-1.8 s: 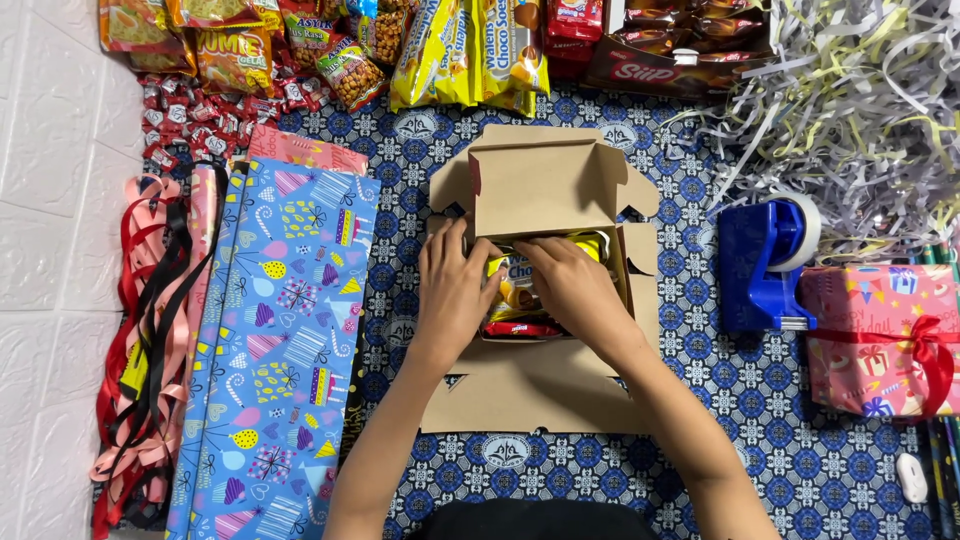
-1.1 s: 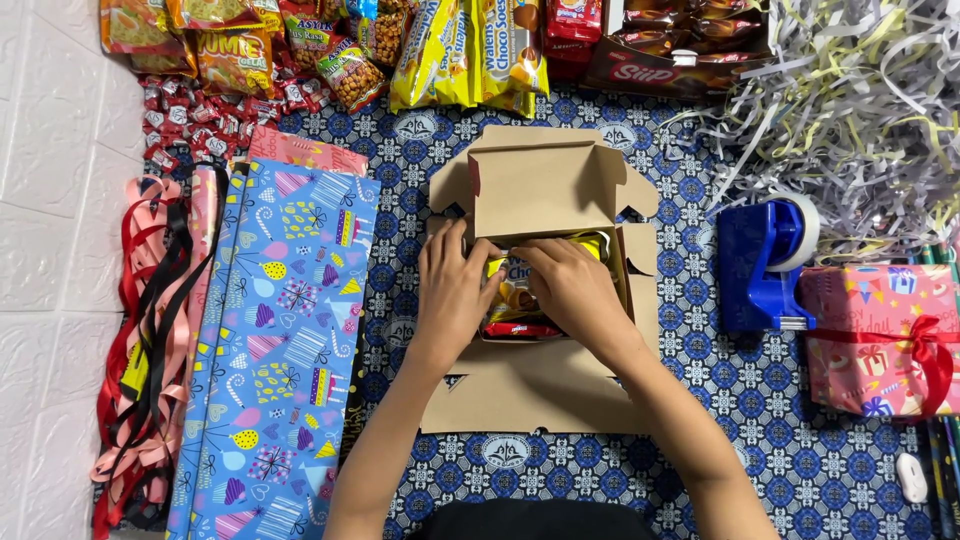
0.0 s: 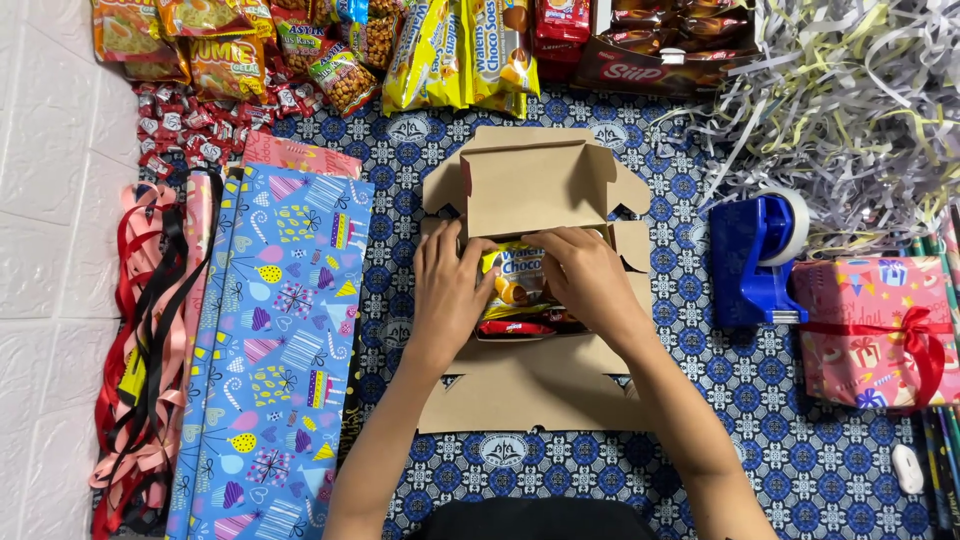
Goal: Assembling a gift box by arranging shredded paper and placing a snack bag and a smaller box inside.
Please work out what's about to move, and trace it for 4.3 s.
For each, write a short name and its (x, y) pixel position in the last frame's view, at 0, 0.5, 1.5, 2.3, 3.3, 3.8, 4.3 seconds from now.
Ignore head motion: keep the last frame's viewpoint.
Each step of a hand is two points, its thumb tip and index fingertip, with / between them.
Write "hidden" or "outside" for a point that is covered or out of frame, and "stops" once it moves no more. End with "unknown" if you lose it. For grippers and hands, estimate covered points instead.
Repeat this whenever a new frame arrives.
left hand: (494, 273)/(492, 251) (523, 277)/(523, 259) (682, 454)/(690, 440) unknown
right hand: (553, 252)/(527, 245) (626, 141)/(587, 147) (623, 10)/(591, 29) (634, 183)/(591, 184) (544, 269)/(519, 251) (536, 279)/(523, 259) (535, 278)/(514, 253)

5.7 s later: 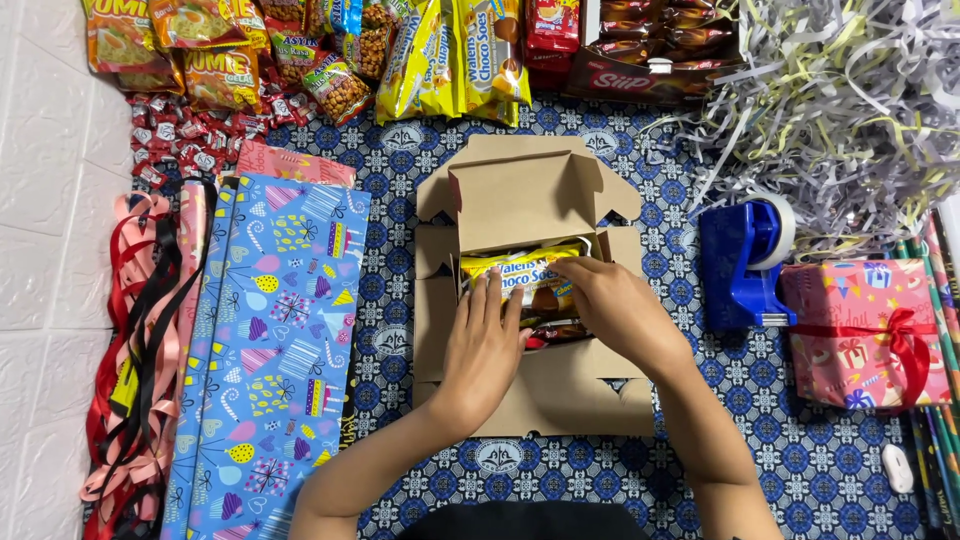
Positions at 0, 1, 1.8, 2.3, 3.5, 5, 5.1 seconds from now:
small floral kraft cardboard box: (531, 288) (531, 288) (531, 288) (531, 288) (532, 289) (532, 265) (532, 265)
left hand: (529, 330)/(516, 293) (521, 340)/(516, 324) (517, 307)/(503, 271) (522, 311)/(499, 263) (461, 257)/(440, 242) (460, 245)/(461, 214) (464, 252)/(460, 213)
right hand: (581, 281)/(554, 268) (556, 328)/(551, 307) (557, 270)/(552, 251) (542, 274)/(557, 249) (601, 221)/(603, 216) (597, 252)/(594, 203) (598, 253)/(597, 198)

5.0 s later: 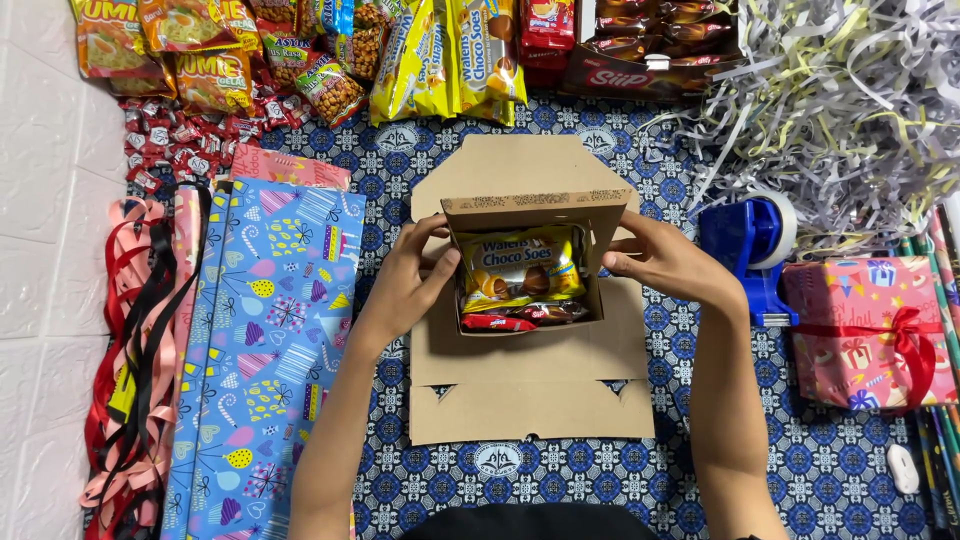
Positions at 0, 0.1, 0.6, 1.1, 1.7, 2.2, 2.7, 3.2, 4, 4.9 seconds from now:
left hand: (455, 250)/(455, 218) (459, 258)/(454, 217) (454, 267)/(448, 223) (454, 273)/(455, 221) (456, 284)/(456, 224) (457, 284)/(457, 225) (458, 287)/(456, 226) (458, 292)/(457, 228) (457, 308)/(463, 230) (448, 311)/(463, 235)
right hand: (594, 256)/(590, 206) (595, 256)/(594, 200) (597, 272)/(590, 211) (600, 270)/(586, 209) (605, 274)/(588, 205) (600, 269)/(584, 205) (600, 271)/(584, 205) (600, 272)/(585, 206) (595, 293)/(579, 213) (595, 298)/(583, 224)

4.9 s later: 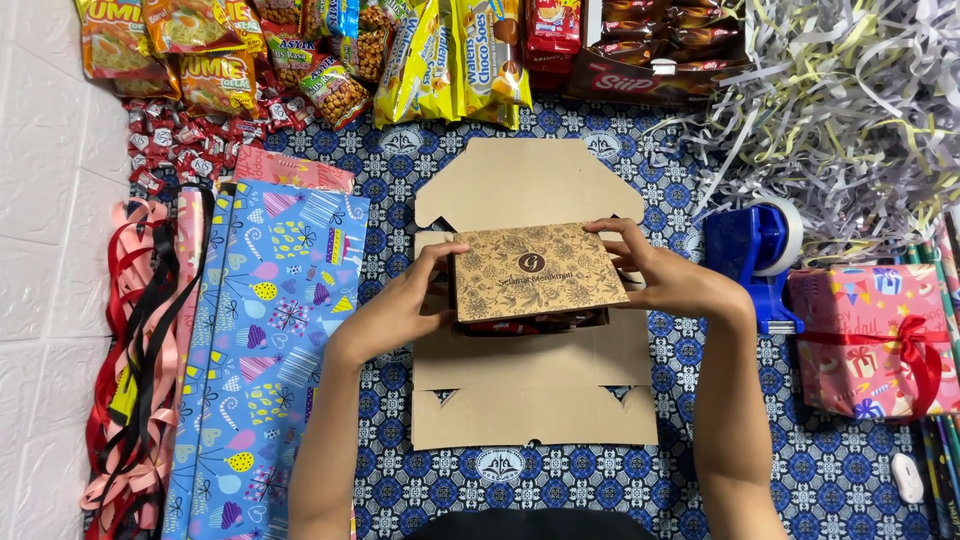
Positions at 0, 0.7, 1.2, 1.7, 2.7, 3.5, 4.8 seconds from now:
left hand: (452, 316)/(468, 241) (460, 310)/(475, 236) (455, 311)/(471, 241) (425, 261)/(427, 212) (464, 324)/(477, 279) (469, 328)/(478, 282) (470, 331)/(477, 296)
right hand: (599, 305)/(588, 230) (595, 300)/(588, 228) (606, 300)/(581, 225) (632, 294)/(608, 217) (617, 316)/(600, 260) (614, 316)/(602, 266) (602, 322)/(599, 269)

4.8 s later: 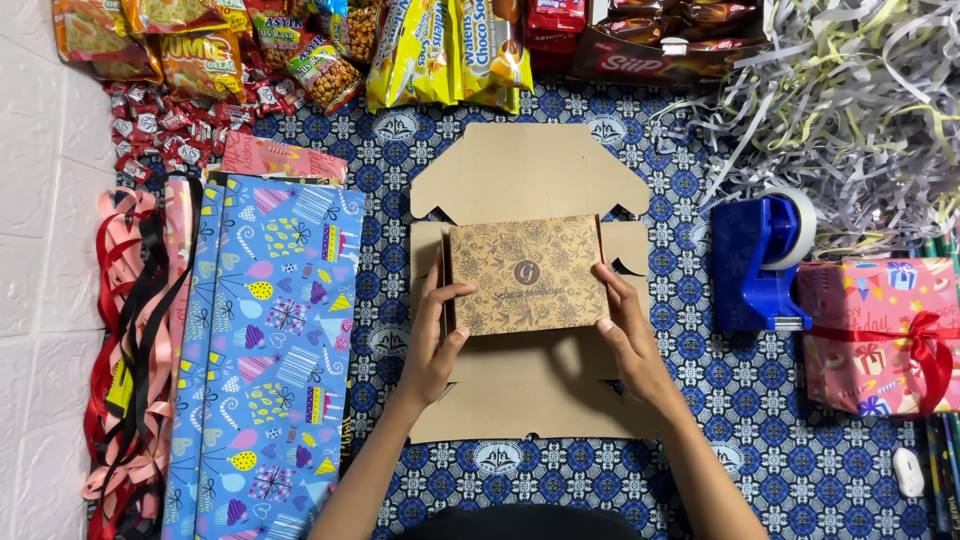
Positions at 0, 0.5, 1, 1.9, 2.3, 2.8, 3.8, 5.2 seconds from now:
left hand: (464, 330)/(472, 293) (476, 336)/(484, 296) (479, 331)/(503, 311) (485, 312)/(500, 292) (493, 314)/(500, 296) (494, 322)/(497, 311) (481, 326)/(481, 306) (479, 316)/(477, 313)
right hand: (601, 321)/(600, 266) (597, 330)/(608, 304) (584, 319)/(579, 303) (569, 303)/(554, 291) (565, 312)/(549, 294) (564, 316)/(550, 295) (563, 317)/(551, 294) (568, 306)/(553, 295)

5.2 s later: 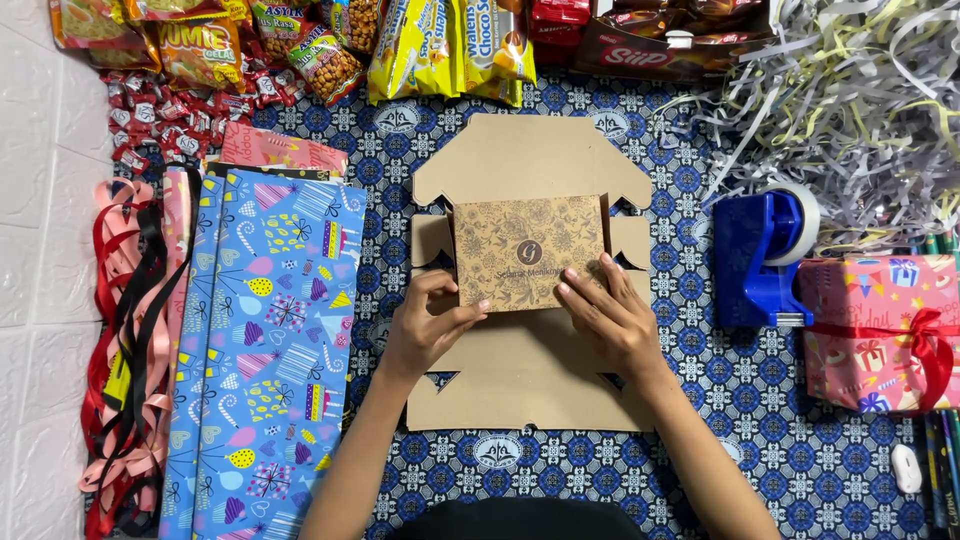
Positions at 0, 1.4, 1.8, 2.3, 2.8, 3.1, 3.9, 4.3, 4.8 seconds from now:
small floral kraft cardboard box: (531, 253) (530, 252) (530, 253) (531, 256) (529, 252) (529, 257) (541, 283) stops
left hand: (480, 310)/(478, 307) (476, 311)/(473, 275) (473, 313)/(471, 271) (460, 294)/(455, 245) (466, 209)/(480, 201) (461, 210)/(480, 204) (496, 233)/(506, 229) (499, 232)/(508, 233) (507, 230)/(510, 232)
right hand: (570, 301)/(554, 290) (583, 304)/(586, 261) (579, 306)/(580, 269) (620, 283)/(619, 232) (591, 208)/(579, 184) (587, 203)/(572, 194) (582, 223)/(579, 230) (566, 225)/(563, 235) (537, 238)/(538, 232)

